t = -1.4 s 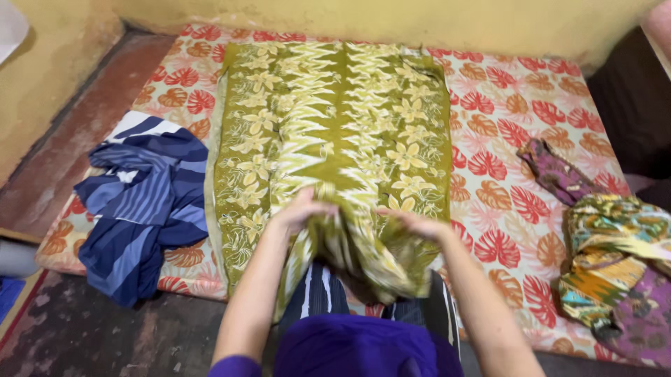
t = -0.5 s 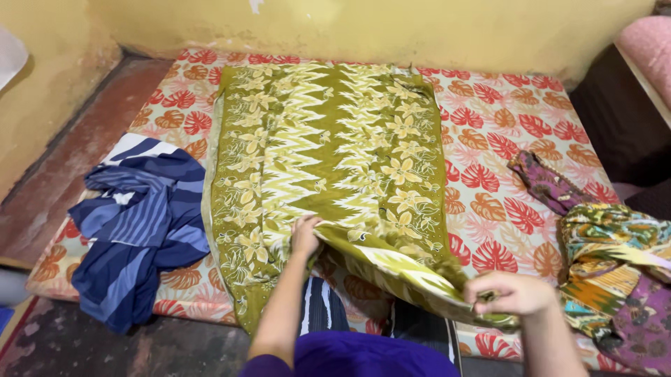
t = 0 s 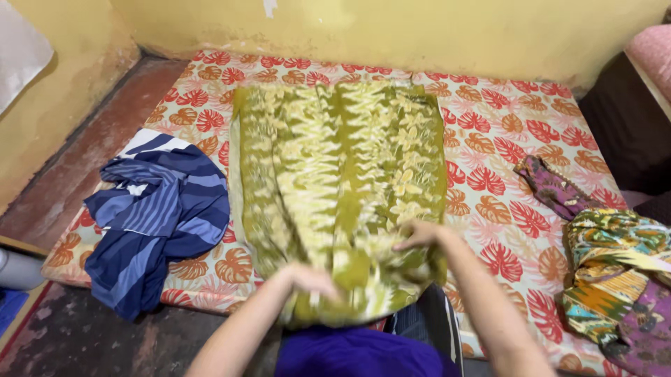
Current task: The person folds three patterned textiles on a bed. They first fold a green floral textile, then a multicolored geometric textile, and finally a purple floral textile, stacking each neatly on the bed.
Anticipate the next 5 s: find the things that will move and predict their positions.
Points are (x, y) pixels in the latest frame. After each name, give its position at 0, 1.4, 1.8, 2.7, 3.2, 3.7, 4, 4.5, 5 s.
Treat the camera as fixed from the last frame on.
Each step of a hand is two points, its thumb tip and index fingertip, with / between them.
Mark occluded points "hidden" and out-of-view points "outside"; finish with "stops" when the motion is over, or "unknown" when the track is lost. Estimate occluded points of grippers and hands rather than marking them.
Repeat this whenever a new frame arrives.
green floral and zigzag textile: (340, 201) (337, 148) (349, 151) (326, 155) (326, 147) (326, 151) (327, 151) (328, 158) (342, 140)
left hand: (339, 296)/(345, 297) (238, 95)/(226, 90) (330, 105)/(316, 83) (372, 175)/(370, 168) (376, 175)/(369, 171) (379, 175)/(367, 170) (378, 174)/(369, 168) (378, 170)/(373, 168) (389, 73)/(389, 74)
right hand: (399, 251)/(395, 231) (483, 65)/(485, 64) (414, 110)/(412, 109) (420, 112)/(429, 111) (407, 109)/(406, 107) (433, 99)/(434, 100) (454, 94)/(457, 93) (394, 144)/(404, 126) (415, 192)/(433, 184)

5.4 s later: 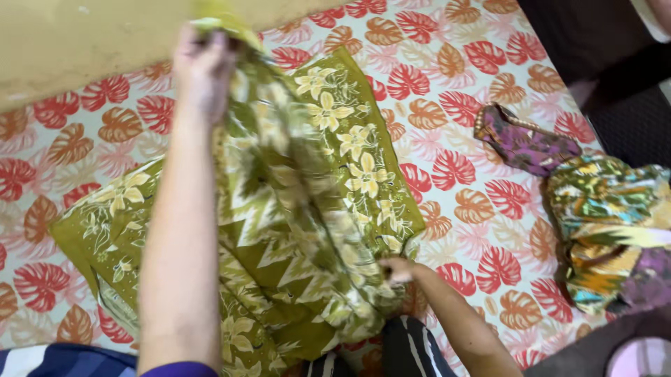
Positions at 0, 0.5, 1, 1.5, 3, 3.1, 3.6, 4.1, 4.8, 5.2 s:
green floral and zigzag textile: (270, 215) (286, 219) (311, 187) (287, 176) (305, 240) (302, 243) (293, 239) (271, 257) (271, 232) (256, 253)
left hand: (220, 38)/(213, 24) (197, 60)/(195, 54) (308, 21)/(304, 21) (338, 36)/(342, 30) (366, 275)/(354, 257) (347, 283)/(334, 268) outside outside outside outside
right hand: (383, 282)/(377, 259) (464, 238)/(470, 226) (481, 216)/(479, 217) (463, 224)/(460, 236) (455, 221)/(461, 210) (419, 235)/(420, 222) (313, 317)/(309, 298) (306, 311)/(303, 294) (240, 351)/(233, 343) (275, 290)/(278, 271)

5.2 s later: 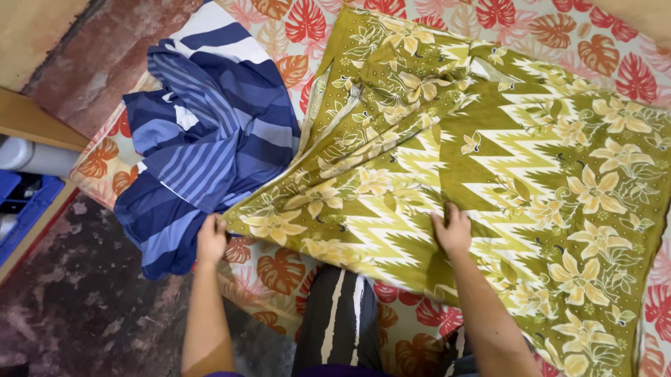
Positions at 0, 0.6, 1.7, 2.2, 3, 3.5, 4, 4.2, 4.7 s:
green floral and zigzag textile: (467, 173) (472, 166) (418, 83) (454, 149) (466, 217) (469, 215) (502, 260) (524, 273) (523, 289)
left hand: (225, 223)/(223, 221) (269, 158)/(258, 151) (285, 145)/(282, 133) (277, 148)/(272, 143) (210, 237)/(207, 242) (209, 224)/(214, 232) (270, 218)/(243, 189) (411, 256)/(412, 245) (479, 359)/(496, 358)
right hand: (433, 212)/(446, 203) (408, 81)/(405, 76) (340, 13)/outside (440, 170)/(442, 163) (539, 316)/(531, 315) outside/(585, 376) outside outside (547, 321)/(553, 309)

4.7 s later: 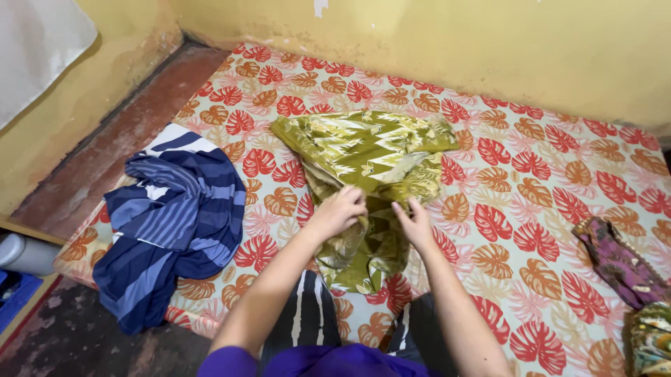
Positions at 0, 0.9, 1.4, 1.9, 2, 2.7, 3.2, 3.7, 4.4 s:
green floral and zigzag textile: (367, 180) (368, 183) (383, 154) (382, 72) (398, 41) (431, 77) outside (395, 92) (376, 192)
left hand: (356, 222)/(361, 215) (398, 222)/(403, 217) (400, 90)/(401, 84) outside outside (327, 11)/(330, 3) outside (301, 129)/(301, 123) (299, 257)/(299, 251)
right hand: (396, 205)/(400, 200) (415, 229)/(425, 223) (389, 265)/(388, 252) (541, 98)/(536, 97) (594, 43)/(592, 40) (615, 19)/(626, 8) outside (509, 159)/(510, 151) (465, 288)/(473, 277)

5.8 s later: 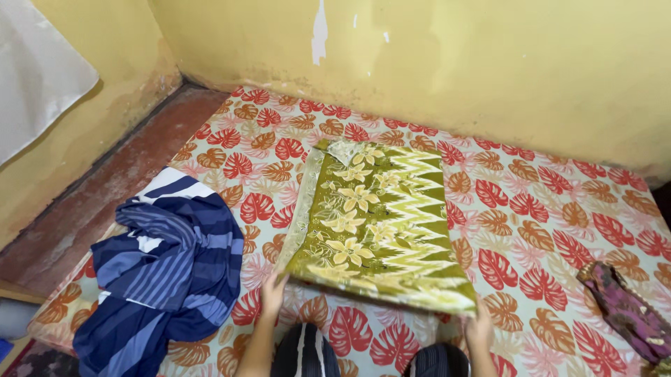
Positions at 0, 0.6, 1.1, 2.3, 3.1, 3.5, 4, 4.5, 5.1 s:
green floral and zigzag textile: (375, 225) (362, 261) (365, 241) (363, 240) (363, 235) (371, 209) (365, 209) (367, 209) (364, 238)
left hand: (288, 274)/(286, 267) (288, 316)/(291, 310) (312, 198)/(314, 193) (315, 277)/(308, 270) (271, 244)/(269, 238) (279, 167)/(279, 168) (289, 159)/(287, 163) (301, 232)/(282, 229) (284, 286)/(276, 286)
right hand: (470, 309)/(475, 289) (482, 324)/(476, 323) (378, 266)/(380, 241) (410, 251)/(413, 243) (456, 258)/(455, 256) (462, 192)/(463, 190) (440, 177)/(443, 178) (444, 231)/(453, 233) (453, 280)/(464, 285)

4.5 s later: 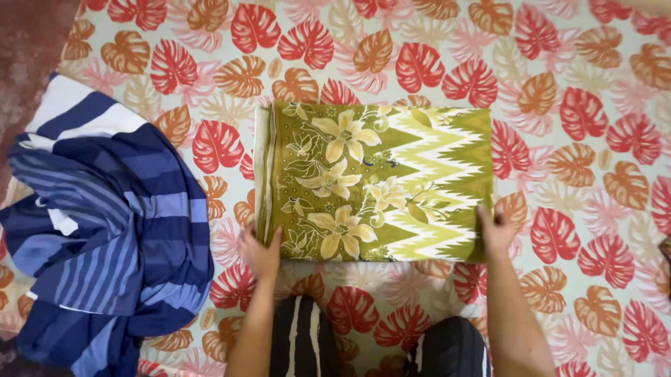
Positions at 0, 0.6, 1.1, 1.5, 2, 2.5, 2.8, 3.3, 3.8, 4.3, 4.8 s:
green floral and zigzag textile: (374, 182) (369, 225) (369, 245) (371, 246) (373, 266) (354, 224) (353, 214) (361, 217) (356, 214) (362, 226) (350, 221)
left hand: (282, 230)/(256, 224) (269, 289)/(259, 288) (282, 310)/(279, 300) (282, 295)/(257, 298) (281, 319)/(275, 308) (250, 203)/(264, 205) (267, 186)/(265, 184) (332, 214)/(313, 194) (308, 183)/(299, 163) (276, 234)/(277, 206) (244, 248)/(251, 241)
right hand: (480, 210)/(491, 208) (479, 274)/(491, 278) (478, 292)/(481, 291) (466, 291)/(495, 276) (478, 313)/(476, 302) (456, 195)/(459, 192) (431, 188)/(446, 169) (420, 219)/(428, 199) (395, 192)/(402, 170) (443, 219)/(439, 198) (457, 260)/(458, 248)

